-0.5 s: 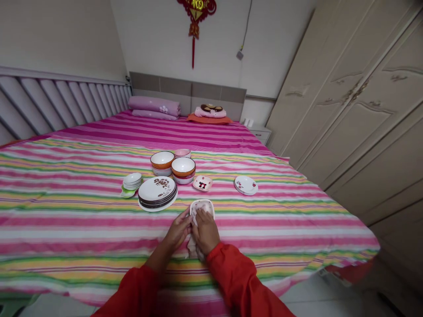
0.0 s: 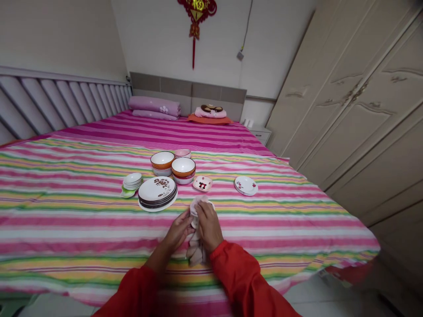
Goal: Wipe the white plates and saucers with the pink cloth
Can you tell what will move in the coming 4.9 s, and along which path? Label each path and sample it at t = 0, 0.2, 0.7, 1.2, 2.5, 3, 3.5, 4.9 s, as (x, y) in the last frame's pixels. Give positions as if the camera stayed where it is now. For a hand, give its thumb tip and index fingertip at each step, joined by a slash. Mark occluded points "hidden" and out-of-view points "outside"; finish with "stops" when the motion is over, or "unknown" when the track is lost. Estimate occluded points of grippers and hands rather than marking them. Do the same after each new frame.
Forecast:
white square saucer with red print: (202, 210) (201, 210) (199, 211) (195, 207) (247, 182) stops
pink square saucer with cat print: (202, 183) (202, 183) (202, 183) (202, 183) (202, 183) (202, 183) (203, 183) (204, 205)
pale pink cloth: (196, 233) (199, 237) (197, 243) (202, 241) stops
left hand: (193, 218)/(194, 207) (194, 218)/(194, 208) (191, 216)/(189, 204) (186, 212)/(183, 202) (186, 211)/(190, 205) (186, 211)/(190, 205) (186, 211)/(191, 205) (202, 224)/(197, 215)
right hand: (199, 218)/(193, 208) (201, 209)/(196, 198) (210, 211)/(206, 210) (219, 202)/(219, 201) (253, 187)/(251, 188) (251, 184)/(249, 187) (207, 187)/(207, 191) (208, 209)/(208, 209)

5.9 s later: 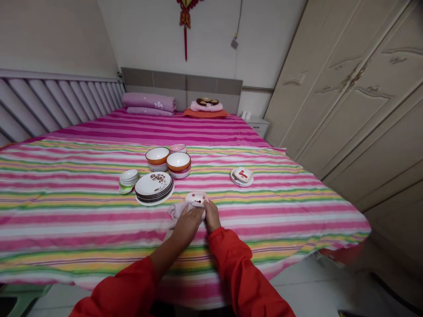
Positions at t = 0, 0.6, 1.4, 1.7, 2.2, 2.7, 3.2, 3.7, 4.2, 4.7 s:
pale pink cloth: (178, 216) (180, 215) (186, 211) (184, 209) (188, 208) (185, 206) (182, 217) (183, 203) (179, 212) (186, 209)
left hand: (203, 219)/(205, 209) (195, 219)/(198, 212) (202, 224)/(205, 213) (202, 219)/(201, 207) (204, 222)/(205, 210) (194, 208)/(195, 198) (200, 227)/(202, 216) (199, 205)/(199, 195) (192, 227)/(195, 216) (205, 217)/(208, 206)
right hand: (204, 200)/(200, 202) (203, 198)/(197, 196) (206, 196)/(198, 199) (206, 197)/(198, 198) (206, 196)/(197, 200) (205, 196)/(197, 200) (207, 195)/(198, 205) (207, 196)/(198, 204) (206, 195)/(202, 208) (211, 192)/(195, 196)

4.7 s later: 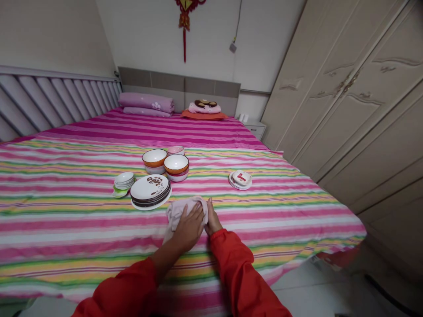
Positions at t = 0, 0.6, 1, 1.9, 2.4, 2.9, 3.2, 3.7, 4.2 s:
left hand: (203, 221)/(206, 211) (194, 226)/(197, 217) (201, 226)/(199, 209) (201, 227)/(198, 211) (200, 236)/(202, 215) (194, 229)/(195, 218) (189, 232)/(196, 221) (196, 220)/(202, 205) (199, 220)/(201, 208)
right hand: (210, 196)/(193, 200) (205, 199)/(196, 208) (204, 198)/(194, 205) (204, 199)/(196, 210) (203, 199)/(197, 212) (203, 199)/(198, 212) (201, 199)/(199, 212) (205, 198)/(193, 205) (205, 198)/(194, 207)

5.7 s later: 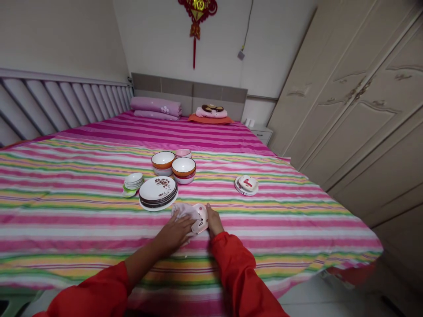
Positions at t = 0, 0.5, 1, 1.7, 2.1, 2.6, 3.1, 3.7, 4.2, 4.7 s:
pink square saucer with cat print: hidden (200, 217) (197, 218) (197, 211) (200, 212) (203, 213) stops
left hand: (193, 236)/(200, 226) (192, 211)/(197, 211) (191, 199)/(191, 211) (185, 203)/(192, 210) (207, 232)/(208, 215) (206, 218)/(208, 206) (205, 208)/(207, 204) (199, 207)/(202, 214) (201, 232)/(202, 219) (208, 233)/(213, 221)

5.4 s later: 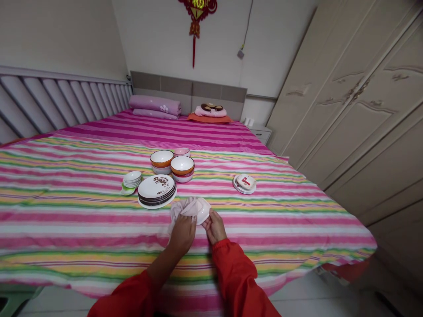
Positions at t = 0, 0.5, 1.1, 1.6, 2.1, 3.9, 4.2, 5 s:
pale pink cloth: (186, 210) (186, 209) (183, 211) (182, 211) (182, 217) (189, 226) (181, 223) (182, 218)
left hand: (196, 218)/(200, 208) (194, 215)/(196, 205) (197, 205)/(199, 195) (198, 212)/(202, 199) (191, 215)/(192, 207) (187, 195)/(194, 198) (198, 208)/(203, 198) (191, 215)/(193, 200)
right hand: (209, 207)/(207, 208) (209, 208)/(206, 209) (202, 209)/(198, 212) (200, 210)/(198, 214) (212, 203)/(209, 205) (208, 204)/(204, 209) (204, 207)/(203, 213) (211, 206)/(211, 205)

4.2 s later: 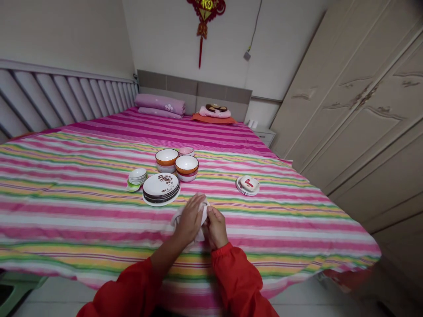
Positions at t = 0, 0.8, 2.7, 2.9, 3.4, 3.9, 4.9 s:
pink square saucer with cat print: (204, 211) (205, 210) (199, 212) (195, 211) (197, 208) (207, 211) (213, 205)
pale pink cloth: (184, 222) (185, 216) (190, 227) (189, 229) (190, 238) (198, 241) (200, 219)
left hand: (201, 207)/(206, 197) (195, 214)/(197, 200) (188, 203)/(197, 205) (187, 200)/(199, 204) (196, 208)/(199, 209) (204, 216)/(206, 220) (214, 232)/(220, 221)
right hand: (208, 207)/(206, 212) (214, 207)/(214, 206) (205, 211)/(200, 214) (192, 220)/(186, 216) (198, 219)/(197, 207) (220, 203)/(211, 201) (219, 203)/(212, 198)

